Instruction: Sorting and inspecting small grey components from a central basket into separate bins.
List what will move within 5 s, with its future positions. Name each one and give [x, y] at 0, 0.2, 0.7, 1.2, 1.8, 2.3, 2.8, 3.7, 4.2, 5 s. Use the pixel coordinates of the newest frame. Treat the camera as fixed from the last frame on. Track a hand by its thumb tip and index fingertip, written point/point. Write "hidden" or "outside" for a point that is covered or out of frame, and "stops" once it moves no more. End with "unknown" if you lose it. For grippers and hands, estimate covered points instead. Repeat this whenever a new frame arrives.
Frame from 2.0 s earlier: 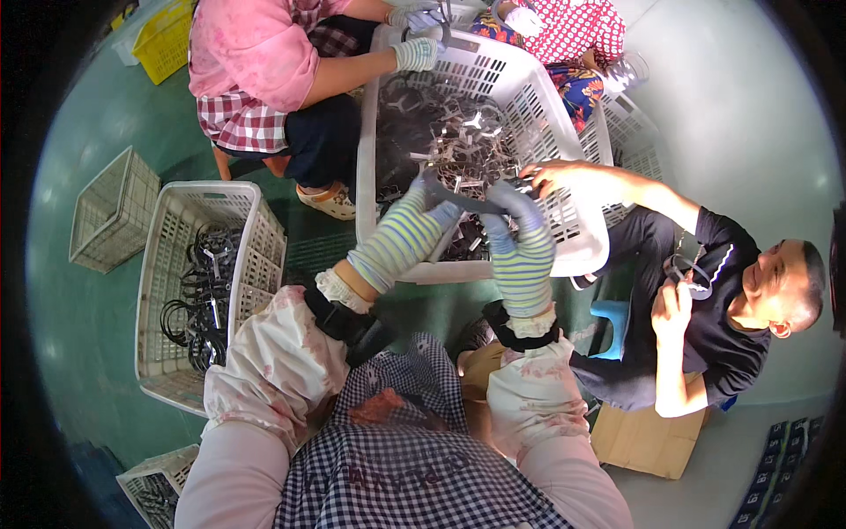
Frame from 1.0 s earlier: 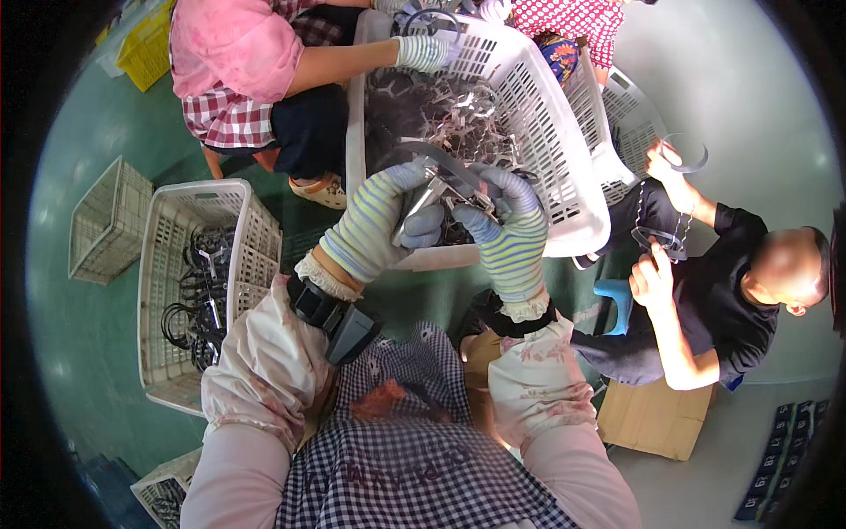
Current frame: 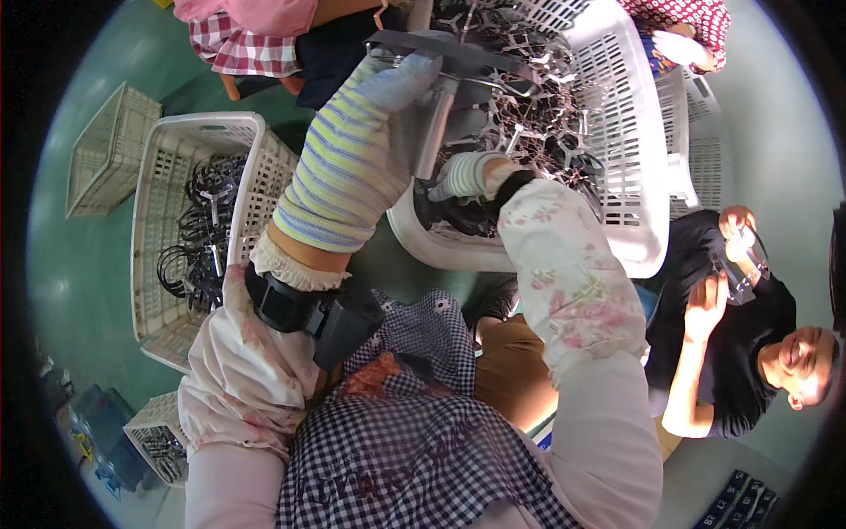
three-pronged metal rack with grey rings: [447, 82] [456, 90] [410, 70] [440, 107] [498, 164] [492, 142] [448, 105] [510, 181] [474, 128] [536, 218]
bunch of dark grey rings: hidden hidden [495, 137] [578, 188] [557, 199] [579, 193] [558, 213] [522, 236] [477, 222] [462, 154]
left hand: [398, 124]/[419, 97] [354, 199]/[352, 159] [391, 88]/[424, 65] [370, 38]/[475, 38] [439, 114]/[531, 90] [450, 112]/[517, 67] [412, 67]/[469, 32] [471, 143]/[554, 96] [459, 99]/[490, 72] [533, 235]/[547, 206]
right hand: [429, 202]/[440, 186] [414, 211]/[431, 184] [533, 150]/[536, 125] [608, 191]/[631, 159] [593, 196]/[609, 162] [608, 200]/[604, 172] [622, 196]/[613, 168] [558, 205]/[545, 180] [541, 218]/[538, 186] [642, 196]/[624, 178]

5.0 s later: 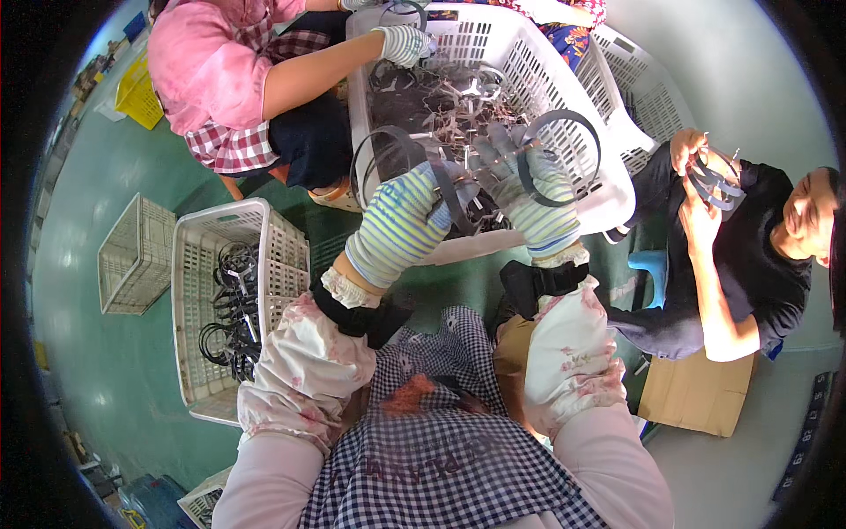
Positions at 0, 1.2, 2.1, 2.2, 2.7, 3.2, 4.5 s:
three-pronged metal rack with grey rings: [456, 188] [473, 199] [462, 189] [450, 172] [424, 148] [404, 134] [469, 182]
bunch of dark grey rings: [389, 165] [390, 161] [376, 184] [381, 186] [407, 198] [442, 215] [389, 170]
left hand: [458, 200]/[461, 178] [469, 209]/[466, 191] [445, 191]/[444, 183] [437, 169]/[439, 175] [414, 142]/[420, 145] [370, 128]/[408, 132] [451, 196]/[454, 173]
right hand: [543, 142]/[523, 137] [537, 152]/[507, 133] [527, 155]/[510, 145] [528, 157]/[510, 134] [445, 203]/[481, 129] [495, 168]/[494, 143] [557, 174]/[533, 166]

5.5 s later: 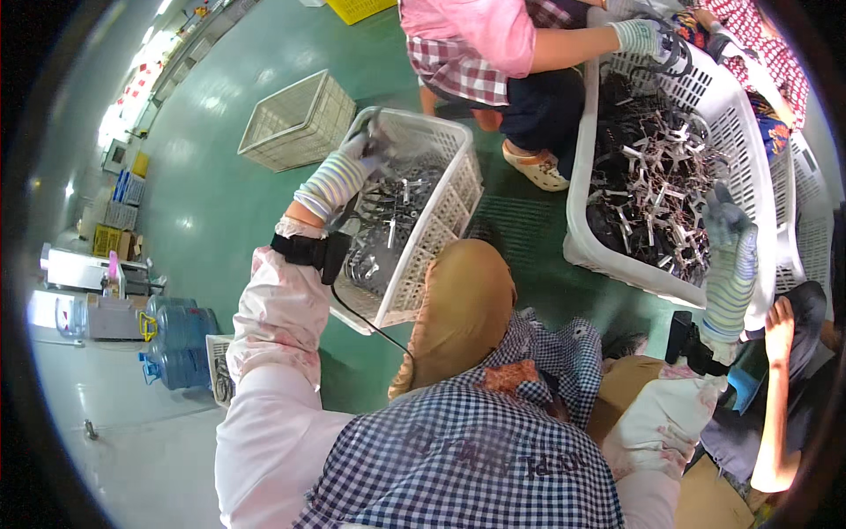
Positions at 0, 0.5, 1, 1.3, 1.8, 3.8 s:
three-pronged metal rack with grey rings: [373, 143] [349, 228] [335, 232] hidden hidden hidden
bunch of dark grey rings: [346, 212] [319, 244] [302, 267] [375, 186] [609, 194] [625, 197]
left hand: [380, 153]/[386, 147] [350, 226]/[340, 216] [317, 227]/[318, 228] [394, 147]/[401, 112] [627, 137]/[628, 111] [606, 78]/[617, 113]
right hand: [752, 231]/[728, 204] [700, 198]/[674, 188] [698, 202]/[677, 190] [714, 220]/[714, 199] [697, 200]/[697, 195] [698, 201]/[680, 188]

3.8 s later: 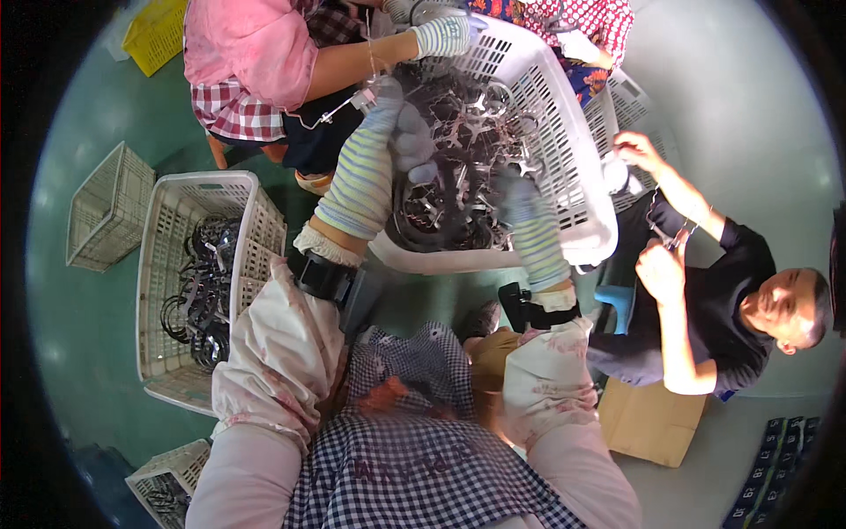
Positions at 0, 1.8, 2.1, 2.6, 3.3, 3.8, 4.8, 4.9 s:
bunch of dark grey rings: [430, 212] hidden hidden hidden [430, 271] hidden hidden hidden
three-pronged metal rack with wavy wires: [366, 99] [502, 221] [506, 235] [496, 207] [466, 196] [471, 200] [455, 187] [458, 187]
dark grey ring: hidden [536, 175] [532, 160] [530, 156] [544, 161] [528, 151] [506, 167] [509, 167]
left hand: [392, 86]/[406, 123] [487, 235]/[490, 263] [480, 243]/[483, 284] [478, 218]/[489, 253] [458, 172]/[465, 225] [449, 184]/[463, 193] [437, 179]/[454, 180] [437, 167]/[451, 197]
right hand: [519, 182]/[497, 172] [590, 178]/[563, 169] [560, 197]/[546, 168] [517, 206]/[519, 179] [561, 193]/[529, 189] [550, 179]/[511, 186] [479, 208]/[488, 186] [479, 206]/[488, 190]

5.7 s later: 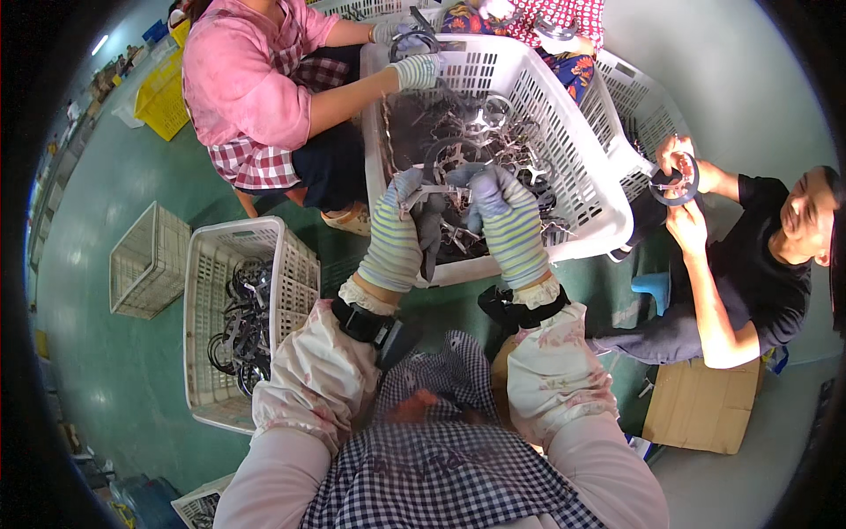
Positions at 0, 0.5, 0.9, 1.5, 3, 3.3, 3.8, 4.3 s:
three-pronged metal rack with wavy wires: [431, 190] [448, 199] [425, 183] [433, 200] [451, 206] [467, 252] [433, 193] [422, 186]
dark grey ring: [463, 165] [474, 170] [529, 168] [521, 165] [502, 171] [522, 166] [556, 175] [524, 178]
left hand: [410, 175]/[431, 187] [441, 184]/[455, 203] [410, 162]/[430, 192] [425, 179]/[446, 209] [447, 191]/[458, 216] [478, 231]/[464, 260] [434, 182]/[436, 211] [451, 197]/[444, 205]
right hand: [467, 180]/[460, 191] [506, 168]/[483, 197] [560, 153]/[543, 162] [534, 169]/[512, 163] [552, 167]/[520, 161] [515, 172]/[495, 189] [584, 163]/[570, 158] [554, 166]/[542, 153]

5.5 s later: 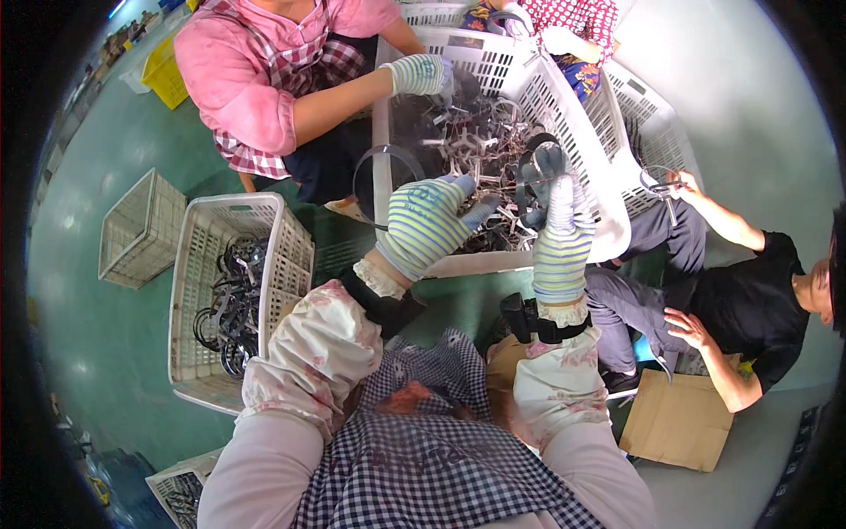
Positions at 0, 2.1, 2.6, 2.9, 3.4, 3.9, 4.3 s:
bunch of dark grey rings: [387, 183] [434, 254] [406, 228] [388, 212] [361, 187] [370, 194] [435, 236]
three-pronged metal rack with wavy wires: [465, 188] [458, 174] [460, 182] [461, 173] [452, 180] [450, 174] [405, 157]
dark grey ring: [537, 179] [484, 153] [475, 165] [470, 158] [474, 167] [457, 164] [409, 147]
left hand: [496, 205]/[466, 197] [449, 159]/[458, 201] [458, 169]/[463, 188] [457, 167]/[458, 182] [454, 196]/[442, 175] [457, 191]/[446, 172] [390, 139]/[448, 148]
right hand: [558, 178]/[550, 155] [476, 218]/[516, 159] [465, 208]/[504, 161] [470, 200]/[502, 162] [464, 198]/[521, 146] [483, 192]/[507, 158] [462, 207]/[477, 185]

